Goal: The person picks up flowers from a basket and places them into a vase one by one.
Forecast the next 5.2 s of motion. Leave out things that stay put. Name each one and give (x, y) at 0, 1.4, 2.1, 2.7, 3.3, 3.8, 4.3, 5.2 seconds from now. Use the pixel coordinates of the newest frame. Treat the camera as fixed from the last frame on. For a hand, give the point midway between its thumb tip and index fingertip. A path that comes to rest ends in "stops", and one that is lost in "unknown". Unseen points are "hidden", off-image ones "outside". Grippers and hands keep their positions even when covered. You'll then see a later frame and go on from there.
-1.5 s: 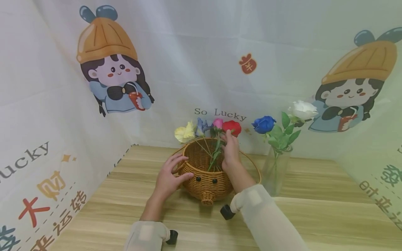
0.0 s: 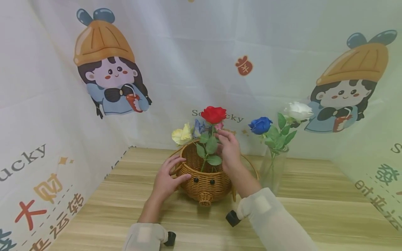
red rose: (214, 119) (221, 123) (251, 111) (283, 102) (319, 95) (343, 82) (347, 82) (307, 107)
right hand: (212, 133) (212, 136) (236, 124) (260, 115) (288, 108) (310, 98) (315, 98) (286, 120)

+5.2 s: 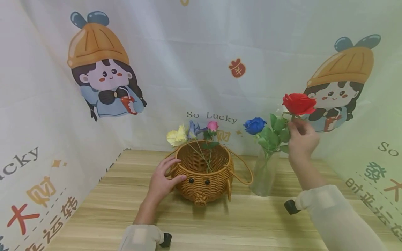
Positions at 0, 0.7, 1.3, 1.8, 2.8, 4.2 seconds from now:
red rose: (298, 107) (290, 115) (281, 125) (281, 130) (283, 132) (283, 132)
right hand: (278, 120) (273, 128) (267, 137) (266, 142) (266, 150) (213, 139)

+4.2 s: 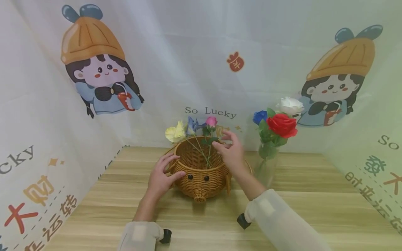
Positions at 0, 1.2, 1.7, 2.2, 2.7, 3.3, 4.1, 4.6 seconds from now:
pink rose: (211, 124) (211, 124) (211, 124) (209, 124) (208, 120) (206, 116) (208, 112) (209, 112)
right hand: (212, 136) (202, 137) (200, 139) (198, 140) stops

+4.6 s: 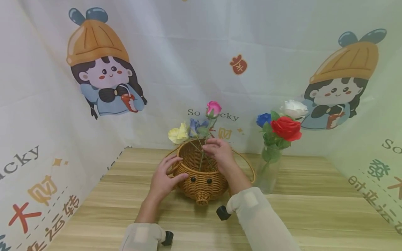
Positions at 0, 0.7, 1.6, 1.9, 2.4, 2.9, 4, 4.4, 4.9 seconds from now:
pink rose: (212, 114) (211, 111) (241, 100) (249, 97) (279, 93) (293, 90) (339, 85) (344, 88) (322, 94)
right hand: (199, 142) (199, 142) (218, 132) (227, 130) (245, 126) (259, 124) (285, 119) (288, 118) (278, 123)

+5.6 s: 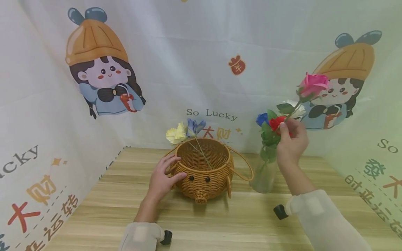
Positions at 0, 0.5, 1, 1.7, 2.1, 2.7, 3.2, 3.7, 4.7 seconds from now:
pink rose: (310, 89) (299, 95) (298, 95) (293, 102) (285, 106) (289, 112) (287, 111) (290, 115) (291, 115)
right hand: (273, 121) (268, 127) (267, 126) (267, 132) (264, 135) (263, 139) (263, 139) (260, 143) (231, 144)

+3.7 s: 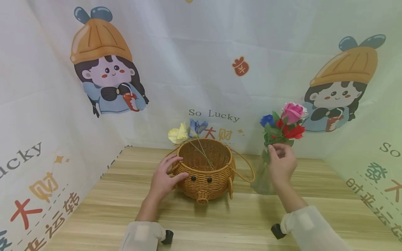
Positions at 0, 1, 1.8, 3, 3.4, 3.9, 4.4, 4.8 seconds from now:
right hand: (262, 144) (233, 145) (208, 137) (196, 143) (196, 146) (195, 147) (193, 150) (192, 150)

